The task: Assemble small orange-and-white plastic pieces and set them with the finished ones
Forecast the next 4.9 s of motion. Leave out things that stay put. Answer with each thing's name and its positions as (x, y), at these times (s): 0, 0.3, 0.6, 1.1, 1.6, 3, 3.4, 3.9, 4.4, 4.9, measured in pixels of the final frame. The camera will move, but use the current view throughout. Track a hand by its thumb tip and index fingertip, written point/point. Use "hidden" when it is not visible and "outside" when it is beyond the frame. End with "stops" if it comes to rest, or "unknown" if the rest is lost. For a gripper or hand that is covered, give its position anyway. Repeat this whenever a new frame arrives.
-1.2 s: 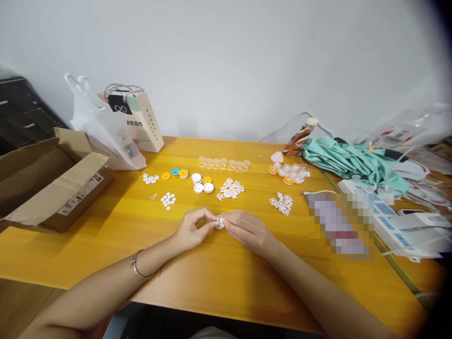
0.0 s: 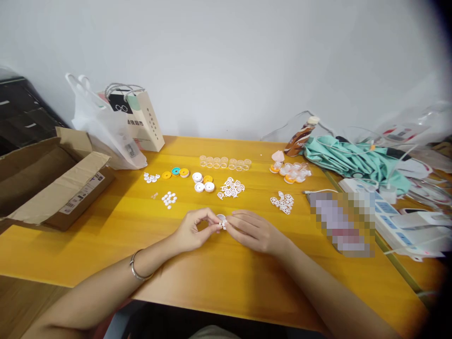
white printed plastic cutout: (224, 224) (224, 225) (224, 226) (224, 226) (226, 223) (219, 215) (220, 215) (220, 217) stops
second white printed plastic cutout: hidden hidden hidden hidden hidden (238, 199) (234, 205) (225, 215) stops
left hand: (221, 225)/(219, 227) (221, 226)/(218, 226) (222, 229)/(218, 227) (222, 227)/(220, 225) (219, 229)/(225, 226) (211, 220)/(216, 217) (212, 219)/(215, 217) (213, 221)/(217, 220) stops
right hand: (234, 233)/(225, 230) (233, 233)/(225, 231) (231, 235)/(226, 230) (231, 232)/(224, 230) (228, 222)/(232, 218) (241, 201)/(235, 192) (235, 207)/(235, 201) (224, 220)/(220, 213) (222, 223)/(219, 216) (221, 223)/(225, 216)

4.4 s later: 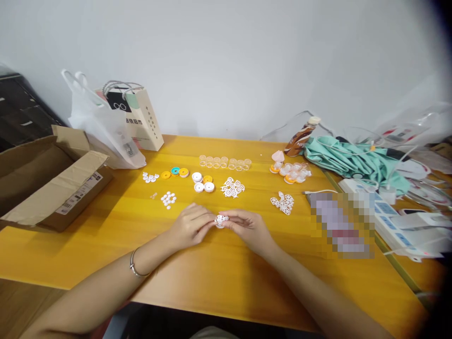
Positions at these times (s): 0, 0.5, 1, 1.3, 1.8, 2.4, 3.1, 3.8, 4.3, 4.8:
round white-and-orange plastic base: (220, 223) (220, 223) (220, 223) (220, 223) (219, 223) (219, 221) (220, 223) (222, 214) stops
white printed plastic cutout: (220, 218) (223, 219) (222, 213) (227, 211) (222, 217) (220, 218) (220, 218) (223, 205) stops
second white printed plastic cutout: (223, 218) (225, 219) (222, 213) (228, 211) (223, 217) (221, 218) (221, 218) (224, 205) stops
left hand: (212, 222)/(218, 221) (214, 221)/(217, 221) (216, 222)/(216, 221) (222, 233)/(220, 212) (223, 229)/(221, 218) (223, 227)/(220, 218) (220, 227)/(221, 218) (224, 217)/(225, 210) stops
right hand: (222, 224)/(219, 217) (221, 224)/(225, 216) (224, 217)/(224, 211) (226, 214)/(228, 209) (223, 219)/(221, 216) (223, 222)/(217, 220) (223, 223)/(219, 212) (228, 210)/(228, 213) (248, 173)/(252, 170) (244, 166)/(252, 157)

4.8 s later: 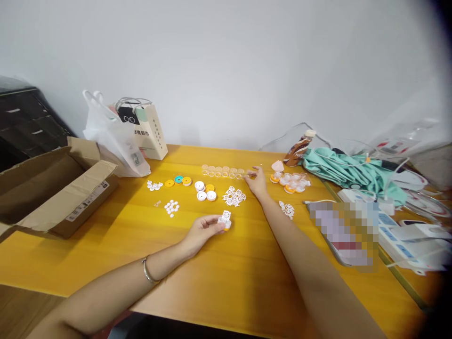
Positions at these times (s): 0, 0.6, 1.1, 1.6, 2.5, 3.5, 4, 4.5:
round white-and-orange plastic base: (225, 224) (222, 221) (224, 227) (222, 228) (222, 226) (223, 223) (227, 227) (220, 233)
white printed plastic cutout: (226, 216) (225, 214) (228, 220) (226, 221) (229, 221) (223, 213) (219, 219) (217, 224)
second white printed plastic cutout: (227, 216) (225, 214) (228, 220) (226, 221) (229, 221) (223, 213) (219, 219) (217, 224)
clear plastic dome cap: (249, 173) (236, 211) (234, 216) (230, 220) (230, 221) (224, 213) (219, 220) (217, 223)
left hand: (225, 225)/(228, 219) (223, 225)/(223, 212) (226, 232)/(224, 221) (225, 232)/(222, 221) (226, 235)/(222, 223) (221, 227)/(220, 221) (216, 225)/(218, 212) (215, 222)/(218, 213)
right hand: (245, 176)/(252, 167) (238, 213)/(243, 204) (234, 223)/(236, 210) (230, 227)/(231, 214) (228, 227)/(235, 219) (226, 224)/(222, 216) (220, 233)/(222, 218) (223, 229)/(218, 224)

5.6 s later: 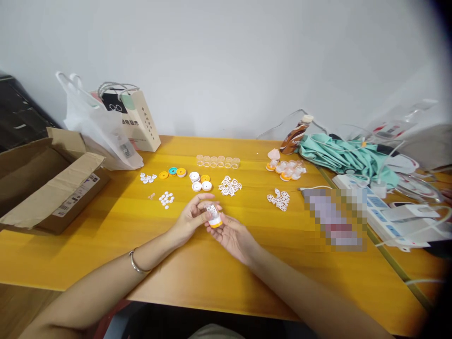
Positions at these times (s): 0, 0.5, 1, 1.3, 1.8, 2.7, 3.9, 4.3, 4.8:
round white-and-orange plastic base: (215, 222) (215, 221) (217, 218) (218, 214) (214, 218) (218, 216) (276, 170) stops
white printed plastic cutout: (213, 212) (215, 211) (217, 212) (218, 205) (213, 211) (221, 211) (275, 165) hidden hidden
second white printed plastic cutout: (213, 212) (215, 211) (217, 212) (218, 205) (213, 211) (221, 211) (275, 165) hidden hidden
clear plastic dome cap: (212, 211) (215, 210) (217, 211) (218, 205) (212, 209) (221, 211) (275, 164) (279, 169) (279, 169)
left hand: (213, 213)/(215, 198) (215, 212)/(218, 209) (218, 217)/(221, 208) (216, 215)/(220, 205) (217, 221)/(219, 209) (220, 222)/(216, 213) (217, 222)/(222, 218) (214, 217)/(219, 213) (132, 172)/(140, 168)
right hand: (219, 215)/(211, 215) (218, 220)/(219, 212) (213, 225)/(213, 208) (219, 220)/(220, 208) (216, 222)/(224, 209) (219, 217)/(216, 209) (275, 170)/(281, 164) (257, 188)/(255, 184) (229, 234)/(221, 231)

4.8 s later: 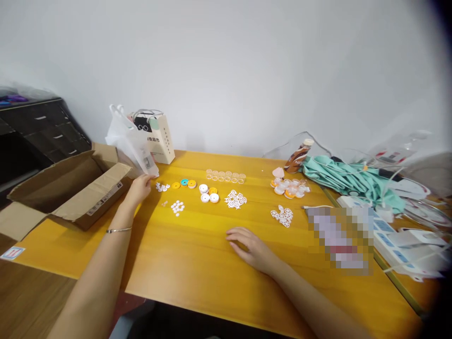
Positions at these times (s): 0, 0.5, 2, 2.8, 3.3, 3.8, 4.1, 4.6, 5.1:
orange plastic disc: (176, 186) (176, 186) (175, 185) (223, 234) stops
small white plastic wheel: hidden (158, 183) (222, 236) hidden hidden hidden hidden hidden hidden
left hand: (150, 182)/(157, 178) (157, 182)/(158, 183) (177, 187)/(176, 187) (224, 241)/(227, 231) (222, 241)/(226, 228) (164, 196)/(166, 193) (159, 206)/(162, 205) (163, 204)/(163, 207) (160, 205)/(160, 207)
right hand: (233, 244)/(226, 241) (233, 245)/(227, 244) (234, 243)/(230, 234) (234, 244)/(229, 232) (229, 243)/(227, 229) (222, 242)/(222, 224) (224, 240)/(222, 226) unknown

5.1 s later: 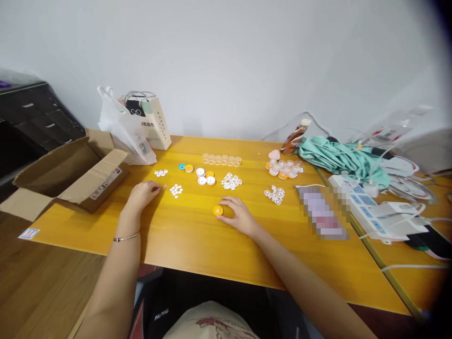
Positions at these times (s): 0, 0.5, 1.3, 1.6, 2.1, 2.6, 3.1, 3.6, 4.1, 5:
tiny metal pin: (161, 187) (160, 186) (221, 203) (221, 204) (222, 204) hidden hidden hidden hidden hidden
left hand: (159, 188)/(160, 190) (160, 187)/(159, 189) (217, 207)/(220, 206) stops
right hand: (219, 216)/(218, 205) (219, 215)/(218, 206) (221, 211)/(218, 202) (221, 212)/(218, 202) (221, 212)/(218, 203) (221, 211)/(218, 201) stops

